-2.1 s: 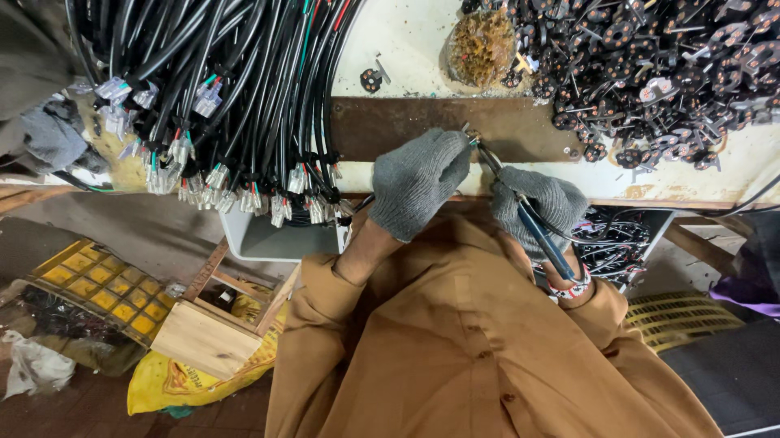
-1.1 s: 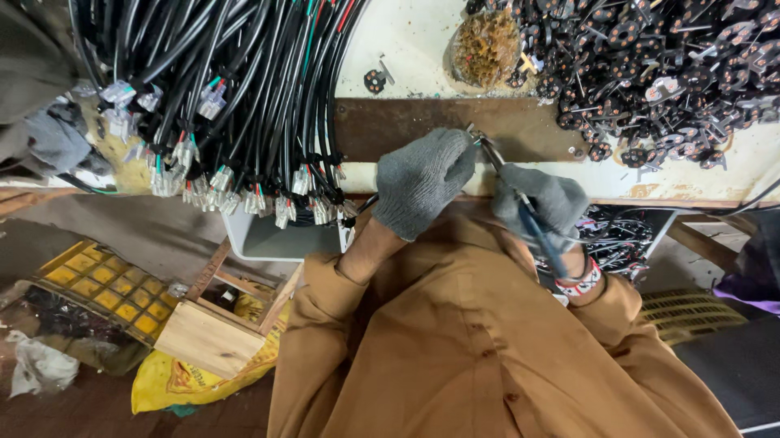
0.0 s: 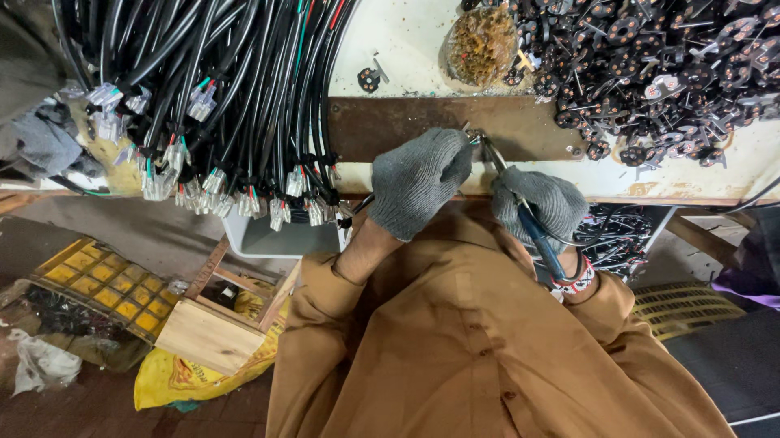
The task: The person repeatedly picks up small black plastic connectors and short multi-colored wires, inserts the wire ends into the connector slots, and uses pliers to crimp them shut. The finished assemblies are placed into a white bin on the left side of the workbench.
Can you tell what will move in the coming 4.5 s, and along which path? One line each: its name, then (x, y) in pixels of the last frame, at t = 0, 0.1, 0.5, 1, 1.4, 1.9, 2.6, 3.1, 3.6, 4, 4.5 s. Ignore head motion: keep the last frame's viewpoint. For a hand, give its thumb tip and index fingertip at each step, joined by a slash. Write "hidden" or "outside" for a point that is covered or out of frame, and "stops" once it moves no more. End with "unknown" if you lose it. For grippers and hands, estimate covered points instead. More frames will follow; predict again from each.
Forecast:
blue-handled soldering iron: (523, 209) (523, 207) (554, 203) (564, 206) (602, 151) (519, 161) (575, 203) (544, 180) (523, 191) (527, 217) (538, 196)
black cable with colored wire ends: (408, 176) (409, 175) (408, 178) (386, 184) (382, 182) (382, 185) (383, 184) (408, 186) (417, 189) (415, 203) (419, 203)
round black connector with metal tab: (474, 136) (474, 136) (473, 139) (438, 143) (434, 141) (434, 145) (434, 141) (467, 153) (474, 159) (460, 149) (457, 155)
left hand: (469, 157)/(464, 143) (470, 158)/(464, 142) (470, 159)/(465, 144) (432, 159)/(429, 151) (429, 153)/(424, 144) (431, 155)/(427, 151) (430, 153)/(426, 150) (465, 164)/(454, 165) (454, 173)/(455, 169) (451, 183)/(450, 164) (455, 183)/(451, 179)
right hand: (497, 184)/(507, 178) (494, 189)/(507, 180) (531, 182)/(544, 165) (536, 157)/(557, 157) (549, 92)/(580, 95) (483, 149)/(509, 153) (506, 183)/(521, 169) (510, 162)/(524, 151) (473, 180)/(506, 168) (478, 179)/(506, 187) (479, 183)/(526, 172)

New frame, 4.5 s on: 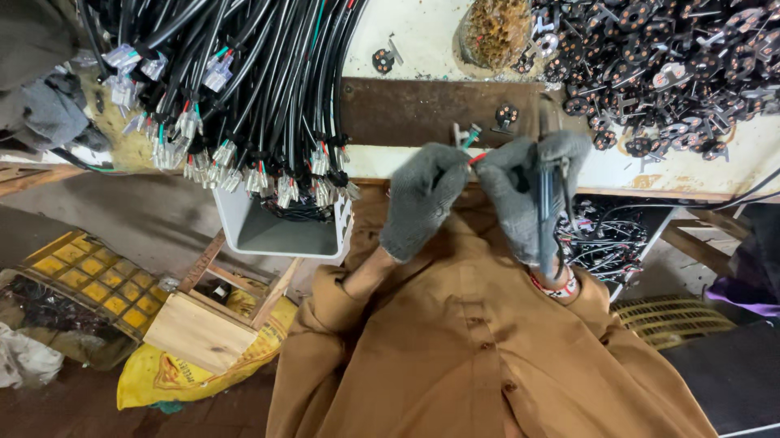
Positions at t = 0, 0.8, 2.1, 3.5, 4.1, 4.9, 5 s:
blue-handled soldering iron: (547, 179) (559, 169) (531, 172) (533, 208) (518, 200) stops
black cable with colored wire ends: (429, 185) (437, 180) (423, 176) (408, 169) stops
round black connector with metal tab: (469, 136) (482, 121) hidden (473, 134) stops
left hand: (466, 165)/(462, 160) (477, 160)/(473, 151) (465, 163)/(467, 149) (465, 141)/(462, 135) stops
right hand: (488, 167)/(536, 155) (497, 153)/(549, 142) (489, 153)/(518, 141) (520, 181)/(521, 171) (496, 182)/(508, 182) (502, 176)/(516, 172) (499, 180)/(515, 174)

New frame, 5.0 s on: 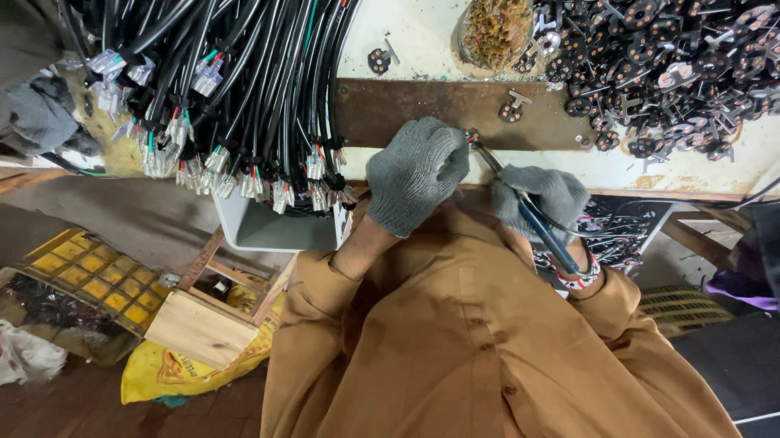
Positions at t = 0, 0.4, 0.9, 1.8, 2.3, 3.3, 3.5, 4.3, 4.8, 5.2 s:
blue-handled soldering iron: (524, 203) (526, 204) (525, 202) (522, 205) (524, 204) (570, 185) (544, 161) (577, 209) (594, 227) (581, 181)
black cable with colored wire ends: (406, 174) (406, 174) (406, 173) (408, 176) (409, 174) (383, 175) (382, 175) (392, 177) (420, 175) (424, 173)
round black connector with metal tab: (472, 135) (472, 135) (472, 135) (472, 135) (472, 135) (442, 132) (441, 135) (454, 136) (486, 141) (490, 139)
left hand: (461, 143)/(458, 144) (460, 146)/(457, 150) (460, 144)/(458, 148) (463, 148)/(458, 150) (463, 147)/(458, 147) (434, 143)/(431, 145) (434, 139)/(430, 145) (446, 143)/(444, 146) (477, 149)/(474, 151) (482, 150)/(474, 152)
right hand: (499, 184)/(515, 178) (495, 192)/(512, 182) (500, 182)/(516, 178) (491, 186)/(505, 179) (494, 189)/(511, 175) (544, 177)/(564, 161) (511, 144)/(535, 136) (522, 186)/(557, 180) (548, 189)/(555, 198) (549, 154)/(564, 149)

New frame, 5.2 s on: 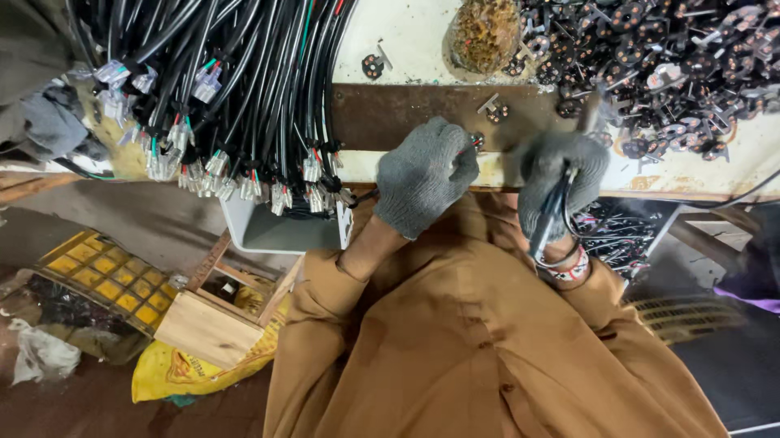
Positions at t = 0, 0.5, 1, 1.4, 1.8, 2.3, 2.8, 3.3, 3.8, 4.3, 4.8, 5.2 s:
blue-handled soldering iron: (567, 180) (527, 160) (590, 173) (565, 166) (557, 167) (561, 218) (544, 192) (538, 192) (553, 198) (542, 196) (525, 212) (556, 205)
black cable with colored wire ends: (413, 174) (412, 172) (417, 206) hidden hidden hidden hidden hidden hidden hidden hidden hidden
round black connector with metal tab: (477, 140) (475, 138) (523, 194) hidden hidden hidden hidden hidden hidden hidden hidden hidden
black cable with colored wire ends: hidden hidden hidden hidden hidden (151, 204) (421, 210) (419, 200) (419, 207) stops
left hand: (469, 151)/(461, 153) (469, 150)/(464, 142) (458, 203)/(448, 199) (424, 149)/(397, 131) (268, 63)/(236, 51) (307, 193)/(334, 203) (456, 201)/(459, 199) (451, 179)/(453, 173) (453, 195)/(455, 187) (450, 186)/(454, 174) (453, 177)/(458, 173) (464, 198)/(469, 191)
right hand: (535, 154)/(549, 149) (490, 136)/(506, 128) (546, 157)/(580, 147) (549, 145)/(552, 139) (538, 134)/(543, 133) (522, 169)/(509, 164) (578, 151)/(574, 167) (478, 179)/(525, 158) (478, 182)/(507, 165) (472, 191)/(528, 164) (468, 196)/(512, 175) (484, 198)/(535, 169)

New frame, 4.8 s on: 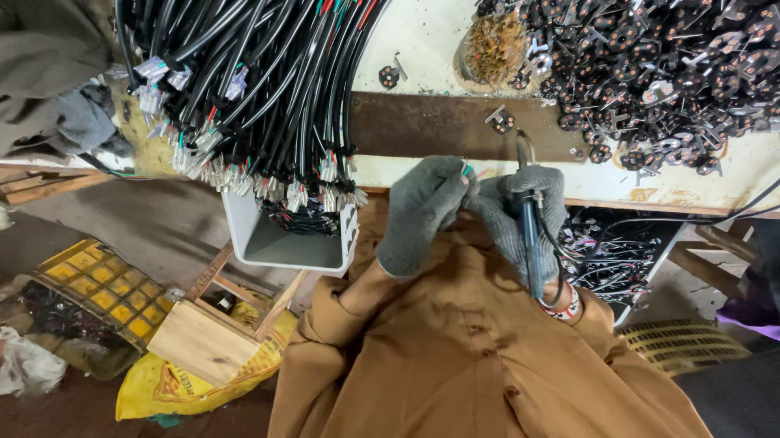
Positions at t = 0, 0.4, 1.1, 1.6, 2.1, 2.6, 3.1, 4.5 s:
blue-handled soldering iron: (530, 213) (560, 204) (562, 179) (523, 174) (540, 210) (529, 204) stops
round black connector with metal tab: (502, 122) (502, 122) (502, 122) (486, 139) stops
black cable with colored wire ends: (423, 203) (425, 206) (417, 166) (420, 163) (421, 174) (423, 170) stops
left hand: (462, 179)/(467, 175) (472, 198)/(477, 192) (472, 126)/(463, 124) (464, 140)/(458, 134) (475, 145)/(472, 138) stops
right hand: (476, 199)/(518, 177) (492, 199)/(541, 170) (503, 153)/(547, 145) (474, 166)/(516, 143) (518, 192)/(526, 185) (505, 184)/(519, 177) (510, 177)/(522, 173) (511, 181)/(519, 171)

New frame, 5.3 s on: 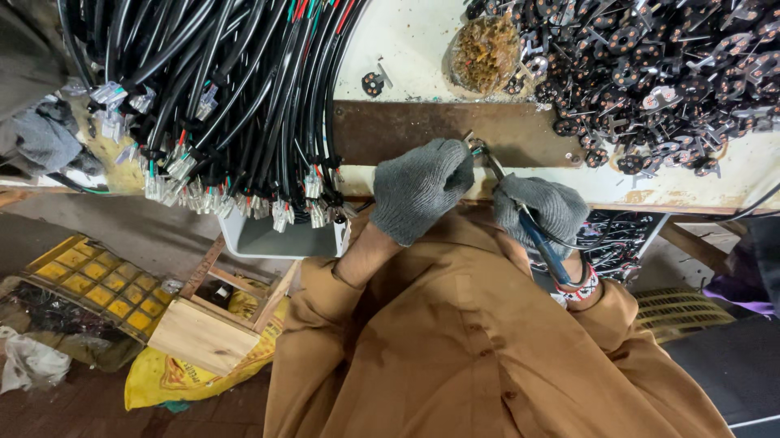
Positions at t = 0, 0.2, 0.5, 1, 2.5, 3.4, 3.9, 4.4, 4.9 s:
blue-handled soldering iron: (526, 217) (538, 212) (575, 229) (695, 122) (591, 226) (523, 201) (528, 220) (538, 210) (543, 208)
round black connector with metal tab: (477, 147) (477, 145) (466, 156) (443, 148) (444, 153) (463, 151) (462, 149) (452, 158) (466, 160)
black cable with colored wire ends: (412, 185) (412, 183) (405, 196) (388, 189) (388, 196) (411, 194) (416, 203) (413, 218) (423, 214)
left hand: (472, 169)/(461, 164) (469, 168)/(461, 166) (456, 169)/(452, 161) (437, 166)/(434, 162) (439, 162)/(435, 163) (448, 166)/(448, 165) (449, 186)/(447, 164) (453, 198)/(452, 187) (466, 193)/(469, 186)
right hand: (501, 191)/(514, 184) (520, 195)/(534, 177) (549, 219)/(547, 197) (643, 86)/(683, 79) (543, 186)/(560, 182) (473, 186)/(509, 168) (508, 204)/(498, 186) (490, 191)/(528, 176) (479, 191)/(531, 172)

